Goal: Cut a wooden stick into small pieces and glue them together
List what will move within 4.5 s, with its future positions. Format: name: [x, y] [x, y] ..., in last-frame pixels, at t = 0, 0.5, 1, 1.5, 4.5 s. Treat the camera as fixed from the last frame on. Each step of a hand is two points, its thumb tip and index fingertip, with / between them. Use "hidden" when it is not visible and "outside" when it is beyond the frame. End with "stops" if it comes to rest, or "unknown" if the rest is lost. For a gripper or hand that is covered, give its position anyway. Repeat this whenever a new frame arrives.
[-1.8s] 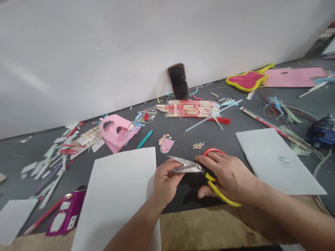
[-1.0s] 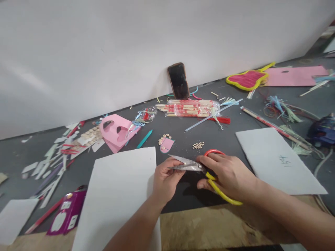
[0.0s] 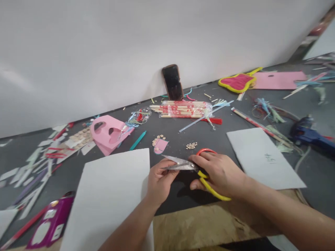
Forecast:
scissors with red and yellow handles: [197, 168] [189, 168] [207, 187] [229, 210] [187, 190]
left hand: [180, 166]/[181, 169] [176, 168]/[175, 164] [188, 191]/[190, 195] [211, 211]/[215, 219] outside/[240, 219]
right hand: [190, 186]/[190, 160] [185, 194]/[188, 163] [202, 202]/[198, 170] [229, 226]/[227, 211] unknown

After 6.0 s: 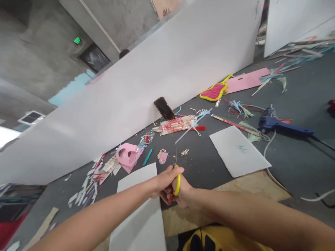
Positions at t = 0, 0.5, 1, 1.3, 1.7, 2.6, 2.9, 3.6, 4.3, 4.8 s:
scissors with red and yellow handles: [177, 174] [178, 175] [176, 174] [179, 165] [179, 174] [184, 166] [185, 166] stops
left hand: [184, 167]/[180, 185] [183, 167]/[180, 185] [180, 169]/[180, 174] [163, 158]/[165, 156] [164, 160]/[166, 158] [167, 161]/[169, 165] [167, 162]/[170, 165] [169, 166]/[169, 167] stops
right hand: [160, 178]/[158, 182] [160, 181]/[158, 182] [162, 174]/[161, 178] [173, 173]/[177, 176] [181, 188]/[185, 184] [182, 176]/[187, 164] [183, 177]/[190, 167] stops

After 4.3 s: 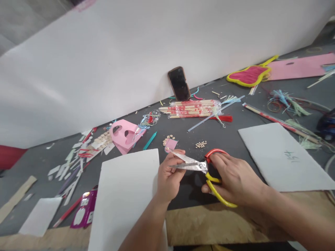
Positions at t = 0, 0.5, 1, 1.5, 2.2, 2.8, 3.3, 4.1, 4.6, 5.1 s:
left hand: [187, 163]/[188, 166] [187, 164]/[189, 163] [188, 164]/[189, 166] [187, 164]/[190, 165] [188, 166]/[190, 168] [189, 165]/[189, 164] [189, 167]/[189, 175] [188, 165]/[189, 169] [188, 166]/[189, 164] [188, 166]/[189, 166]
right hand: [204, 180]/[212, 168] [205, 177]/[212, 170] [202, 185]/[212, 168] [204, 178]/[212, 170] [202, 187]/[212, 170] [204, 180]/[213, 171] [202, 186]/[212, 172] [201, 186]/[212, 170] stops

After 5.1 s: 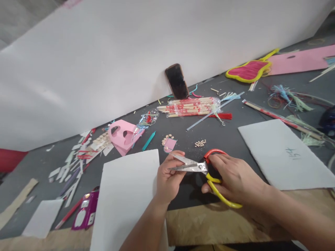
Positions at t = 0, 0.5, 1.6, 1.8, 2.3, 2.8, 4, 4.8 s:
scissors with red and yellow handles: [205, 169] [206, 167] [212, 186] [217, 191] [218, 189] [216, 187] [215, 185] [214, 184]
left hand: [187, 166]/[188, 167] [187, 163]/[187, 163] [188, 183]/[190, 186] [191, 186]/[194, 187] [194, 183]/[198, 186] [192, 183]/[195, 185] [192, 179]/[196, 180] [193, 182]/[200, 185]
right hand: [201, 184]/[212, 170] [204, 176]/[213, 168] [209, 210]/[215, 183] [214, 213]/[220, 191] [214, 203]/[221, 190] [214, 206]/[220, 189] [209, 197]/[219, 189] [210, 221]/[217, 184]

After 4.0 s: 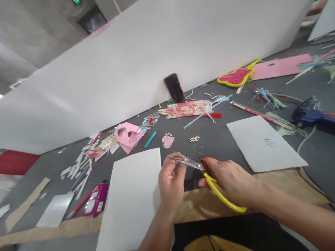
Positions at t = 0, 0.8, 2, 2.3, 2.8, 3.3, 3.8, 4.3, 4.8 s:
left hand: [183, 161]/[187, 163] [185, 164]/[190, 166] [183, 164]/[187, 166] [183, 164]/[189, 169] [182, 163]/[186, 163] [181, 165]/[188, 169] [184, 165]/[184, 165] [179, 161]/[181, 160] [179, 161]/[183, 161]
right hand: [199, 178]/[208, 173] [198, 194]/[206, 168] [198, 192]/[205, 170] [198, 197]/[205, 171] [197, 180]/[205, 172] [196, 192]/[205, 172] [196, 182]/[204, 173] [194, 185]/[203, 172] [194, 197]/[203, 172]

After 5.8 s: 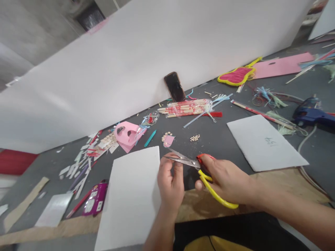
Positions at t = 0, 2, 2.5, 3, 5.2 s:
scissors with red and yellow handles: [198, 167] [200, 157] [203, 159] hidden [208, 160]
left hand: [179, 160]/[181, 158] [225, 180]/[223, 164] [224, 179]/[225, 165] [144, 125]/[144, 114] [120, 147]/[122, 150]

